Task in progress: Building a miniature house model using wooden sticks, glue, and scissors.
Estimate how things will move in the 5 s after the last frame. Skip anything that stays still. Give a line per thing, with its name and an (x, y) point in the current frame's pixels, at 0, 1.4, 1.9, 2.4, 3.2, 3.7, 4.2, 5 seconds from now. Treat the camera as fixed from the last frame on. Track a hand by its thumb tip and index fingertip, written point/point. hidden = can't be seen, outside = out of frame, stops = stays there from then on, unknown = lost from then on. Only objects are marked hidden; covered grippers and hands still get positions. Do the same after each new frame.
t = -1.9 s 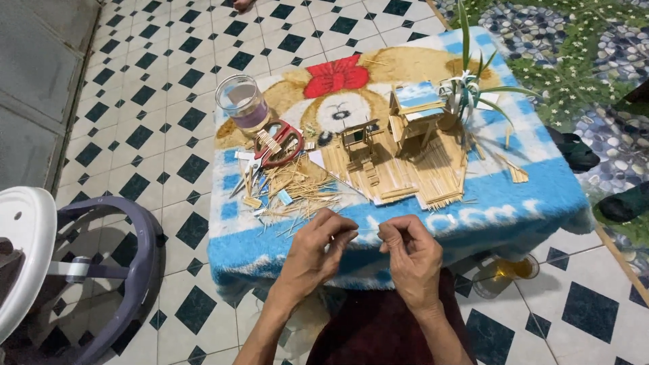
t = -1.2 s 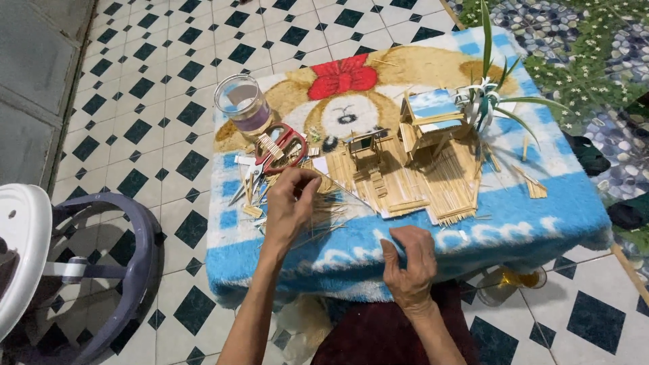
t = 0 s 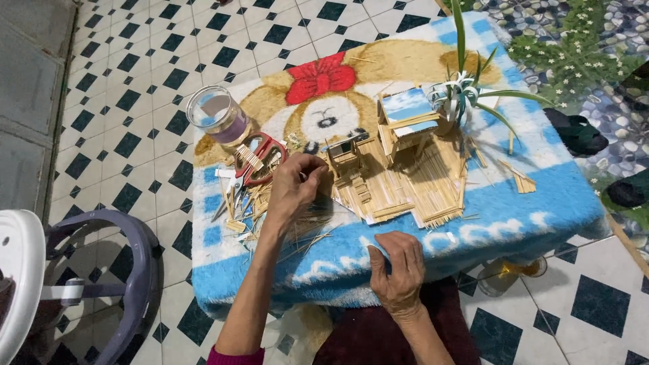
thin wooden stick: hidden hidden hidden hidden (317, 226) (305, 201) (311, 199) (341, 178)
left hand: (325, 170)/(326, 173) (323, 177)/(326, 167) (322, 181)/(326, 172) (327, 241)/(316, 238) (315, 225)/(312, 224) (281, 191)/(285, 190) (290, 193)/(291, 193) (283, 189)/(286, 189)
right hand: (369, 244)/(377, 237) (371, 244)/(377, 237) (371, 245)/(378, 238) (369, 244)/(372, 237) (323, 233)/(323, 225) (326, 227)/(324, 226) (330, 225)/(331, 233) (357, 186)/(347, 183)

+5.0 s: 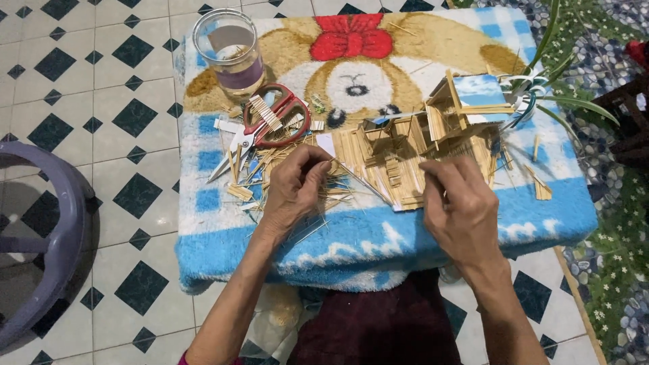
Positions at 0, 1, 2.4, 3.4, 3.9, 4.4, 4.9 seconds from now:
thin wooden stick: (414, 160) (384, 136) (385, 135) (390, 138) (384, 139) (438, 183) (422, 164)
left hand: (331, 161)/(333, 161) (325, 159)/(327, 160) (327, 157)/(329, 160) (328, 159)/(330, 162) (329, 158)/(330, 162) (331, 166)/(333, 164) (345, 173)/(344, 174)
right hand: (433, 172)/(420, 167) (407, 140)/(398, 141) (406, 141)/(396, 141) (411, 146)/(401, 146) (407, 145)/(394, 145) (460, 195)/(448, 186) (445, 173)/(432, 170)

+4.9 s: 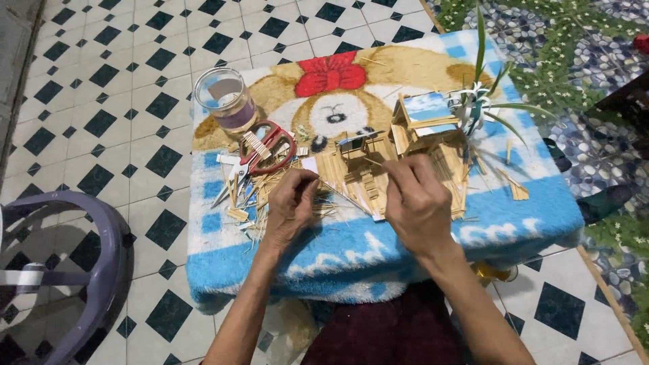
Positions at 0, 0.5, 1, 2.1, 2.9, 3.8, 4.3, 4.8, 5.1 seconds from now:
thin wooden stick: (374, 162) (353, 153) (354, 154) hidden (298, 112) hidden hidden hidden hidden
left hand: (320, 180)/(320, 180) (314, 175)/(315, 175) (313, 173)/(314, 172) (357, 222)/(368, 204) (295, 119)/(300, 120) (306, 134)/(306, 134) (308, 135)/(308, 135) (311, 140)/(313, 135) (314, 143)/(316, 134)
right hand: (395, 168)/(383, 166) (371, 159)/(363, 156) (371, 161)/(365, 159) (432, 251)/(430, 236) (406, 177)/(393, 164) (384, 174)/(386, 154) (381, 174)/(383, 153) (389, 179)/(389, 154) (387, 207)/(389, 182)

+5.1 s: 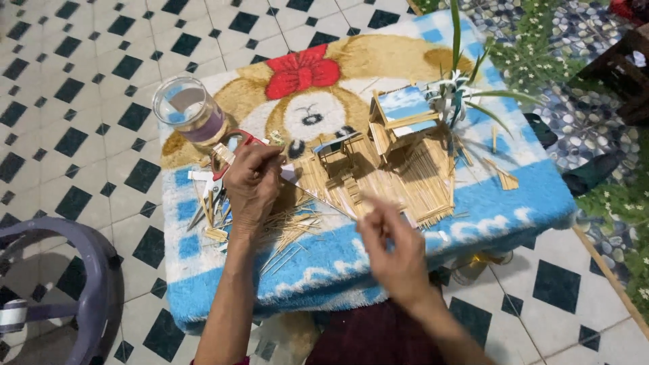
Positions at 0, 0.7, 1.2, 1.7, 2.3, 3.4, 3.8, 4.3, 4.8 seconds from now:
left hand: (283, 157)/(283, 148) (307, 194)/(313, 177) (307, 178)/(317, 170) (313, 181)/(326, 164) (329, 177)/(312, 147) (326, 240)/(321, 227) (319, 234)/(317, 231) (309, 214)/(310, 204) (300, 192)/(303, 185)
right hand: (365, 220)/(365, 193) (524, 206)/(536, 195) (524, 208)/(530, 196) (525, 208)/(530, 195) (527, 207)/(532, 194) (530, 210)/(534, 197) (532, 212)/(536, 199) (528, 216)/(530, 203) (521, 217)/(522, 203)

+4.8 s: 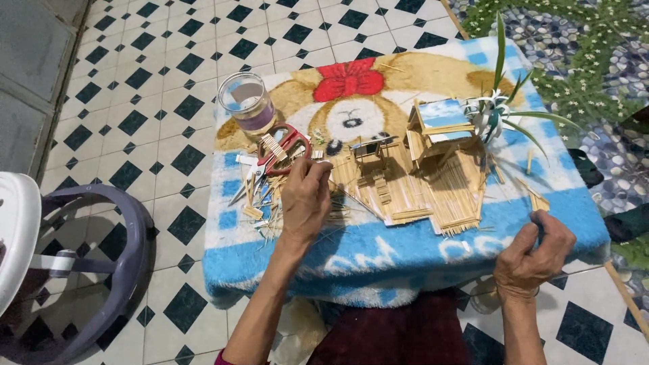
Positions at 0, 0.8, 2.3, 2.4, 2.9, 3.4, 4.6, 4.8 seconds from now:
thin wooden stick: hidden hidden hidden hidden hidden hidden (331, 183) (359, 205)
left hand: (326, 173)/(330, 166) (339, 166)/(340, 164) (348, 172)/(342, 166) (346, 171)/(343, 168) (334, 173)/(340, 171) (345, 172)/(341, 163) (320, 185)/(326, 180) (341, 206)/(350, 204)
right hand: (535, 225)/(537, 212) (533, 223)/(536, 212) (534, 227)/(539, 214) (536, 227)/(539, 214) (536, 227)/(541, 215) (536, 227)/(544, 215) (462, 233)/(471, 214) (390, 233)/(398, 202)

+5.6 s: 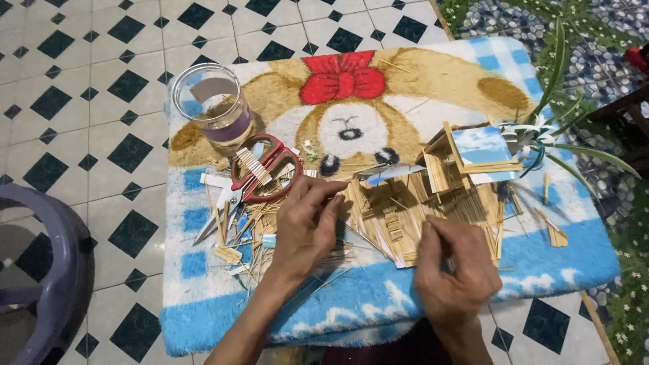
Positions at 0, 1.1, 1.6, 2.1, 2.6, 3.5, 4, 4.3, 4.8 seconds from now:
thin wooden stick: (408, 207) (386, 194) (384, 196) (406, 206) (411, 283) hidden hidden hidden hidden
left hand: (339, 202)/(346, 187) (346, 214)/(363, 192) (352, 206)/(367, 197) (345, 207)/(354, 188) (367, 285)/(389, 268) (323, 255)/(326, 246) (342, 212)/(347, 204) (355, 200)/(357, 195) (366, 194)/(367, 191)
right hand: (429, 229)/(429, 223) (404, 205)/(405, 198) (408, 201)/(403, 197) (423, 225)/(423, 217) (442, 298)/(444, 288) (537, 274)/(548, 267) (521, 263)/(528, 257) stops

